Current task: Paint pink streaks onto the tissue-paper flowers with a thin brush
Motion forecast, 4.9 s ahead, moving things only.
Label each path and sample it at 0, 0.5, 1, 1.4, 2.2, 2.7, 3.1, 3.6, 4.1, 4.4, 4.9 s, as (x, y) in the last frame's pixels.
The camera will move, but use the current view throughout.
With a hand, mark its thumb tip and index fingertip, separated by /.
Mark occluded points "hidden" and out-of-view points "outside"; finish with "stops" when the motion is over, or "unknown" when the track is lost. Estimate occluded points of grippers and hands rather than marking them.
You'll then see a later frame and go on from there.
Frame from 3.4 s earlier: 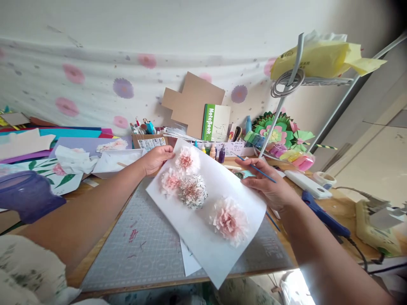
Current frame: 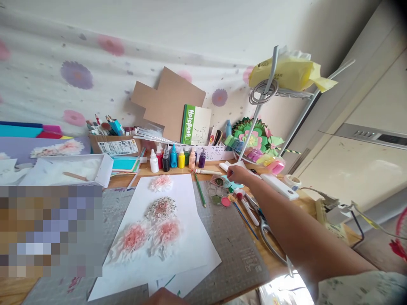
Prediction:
thin blue paintbrush: hidden hidden (217, 171) (189, 170) (190, 189) (178, 208) (180, 207) (176, 207) (177, 207) (174, 205) (179, 205)
clear flower-shaped paint palette: (219, 190) (213, 194) (202, 203) (153, 211) (131, 191) (137, 196) (134, 196) (136, 196) stops

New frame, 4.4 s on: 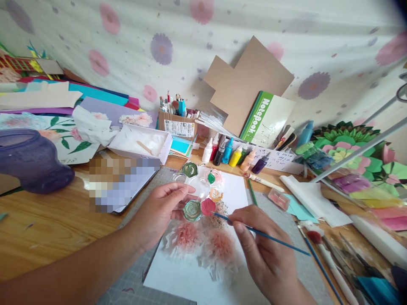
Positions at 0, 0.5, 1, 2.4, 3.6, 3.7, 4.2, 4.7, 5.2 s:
thin blue paintbrush: (258, 232) (264, 233) (255, 230) (256, 225) (281, 229) (273, 229) (284, 233) (272, 228) (283, 229)
left hand: (193, 186)/(195, 192) (194, 186)/(195, 192) (196, 188)/(196, 194) (199, 189)/(197, 196) (197, 189)/(195, 193) (197, 189)/(195, 193) (189, 189)/(192, 191) (188, 185)/(190, 189) (187, 183)/(188, 187)
right hand: (241, 224)/(232, 226) (241, 223)/(234, 227) (237, 219)/(232, 224) (235, 218)/(229, 223) (252, 218)/(245, 224) (253, 218)/(245, 224) (261, 222)/(251, 223) (256, 223)/(252, 226) (262, 224)/(258, 225)

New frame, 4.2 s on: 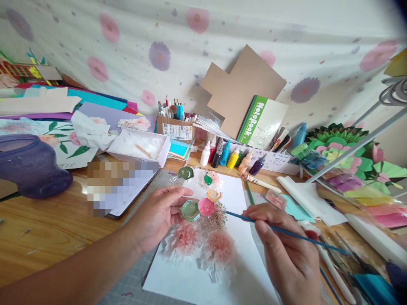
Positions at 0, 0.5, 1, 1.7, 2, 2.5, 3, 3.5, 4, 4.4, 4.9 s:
thin blue paintbrush: (279, 230) (268, 226) (278, 226) (272, 218) (287, 221) (278, 227) (271, 225) (268, 227) (282, 226) (273, 226) (276, 224)
clear flower-shaped paint palette: (197, 191) (195, 187) (193, 184) (194, 187) (193, 185) (193, 184) (195, 187) (194, 186) (192, 183) stops
left hand: (187, 190)/(191, 193) (187, 186)/(189, 190) (185, 185)/(186, 189) (185, 185)/(188, 188) (186, 184)/(188, 188) (187, 184)/(188, 186) (190, 187)/(189, 187) (188, 186)/(188, 186) (185, 184)/(186, 184) (184, 185)/(186, 184) (182, 183)/(186, 184)
right hand: (257, 220)/(248, 221) (253, 222)/(248, 223) (259, 222)/(255, 223) (259, 216)/(255, 217) (280, 218)/(275, 219) (275, 221)/(275, 227) (261, 221)/(262, 227) (258, 222)/(258, 227) (273, 217)/(274, 225) (267, 217)/(268, 225) (268, 215)/(270, 223)

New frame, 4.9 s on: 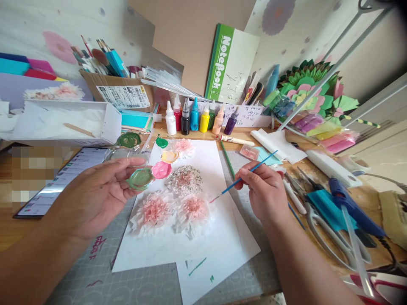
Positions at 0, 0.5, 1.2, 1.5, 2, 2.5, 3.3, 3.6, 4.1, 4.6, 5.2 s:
thin blue paintbrush: (244, 176) (243, 174) (232, 183) (232, 180) (231, 180) (232, 178) (232, 177) (234, 177) (231, 186) (247, 191) (260, 202)
right hand: (236, 170)/(238, 177) (237, 168)/(240, 174) (229, 173)/(234, 179) (230, 170)/(234, 177) (229, 171)/(233, 177) (232, 169)/(236, 174) (232, 170)/(235, 173) (234, 168)/(237, 172) (230, 175)/(234, 178) (242, 181)/(245, 188) (250, 196)/(248, 205)

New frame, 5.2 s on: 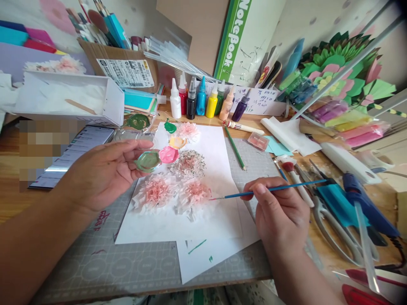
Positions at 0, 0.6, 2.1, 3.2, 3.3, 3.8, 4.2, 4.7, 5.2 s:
thin blue paintbrush: (267, 190) (268, 189) (248, 180) (249, 180) (249, 177) (247, 167) (252, 165) (240, 183) (269, 177)
clear flower-shaped paint palette: (155, 141) (155, 142) (155, 142) (155, 143) (153, 141) (163, 147) (163, 148) (165, 150) (157, 144)
left hand: (139, 141)/(148, 142) (139, 142)/(148, 143) (141, 143)/(149, 144) (142, 141)/(149, 142) (142, 142)/(148, 142) (151, 145)/(158, 151) (152, 147)/(159, 153) (151, 148)/(158, 152) (146, 146)/(152, 147)
right hand: (256, 183)/(253, 192) (257, 182)/(255, 190) (248, 170)/(249, 179) (245, 169)/(249, 179) (248, 168)/(250, 178) (219, 163)/(215, 165) (227, 166)/(224, 168) (217, 180)/(210, 181) (262, 172)/(260, 176)

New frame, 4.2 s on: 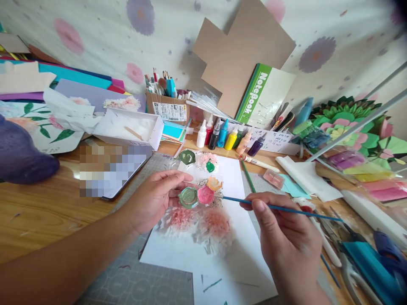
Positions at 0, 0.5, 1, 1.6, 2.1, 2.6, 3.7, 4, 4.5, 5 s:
thin blue paintbrush: (276, 208) (266, 222) (290, 221) (275, 221) (276, 221) (276, 224) (283, 226) (282, 227) (285, 231) (286, 230)
clear flower-shaped paint palette: (196, 177) (196, 178) (190, 172) stops
left hand: (191, 176)/(192, 180) (187, 175)/(190, 179) (182, 172)/(186, 173) (179, 172)/(184, 172) (180, 174)/(186, 173) (182, 173)/(185, 173) (180, 176)/(184, 172) (179, 171)/(182, 170) (180, 170)/(183, 170) (182, 173)/(184, 172)
right hand: (253, 203)/(251, 205) (243, 215)/(240, 215) (283, 214)/(281, 218) (273, 213)/(268, 221) (270, 214)/(265, 221) (268, 217)/(265, 222) (271, 218)/(270, 225) (269, 219)/(269, 225) (268, 222)/(267, 228) (266, 222)/(266, 228)

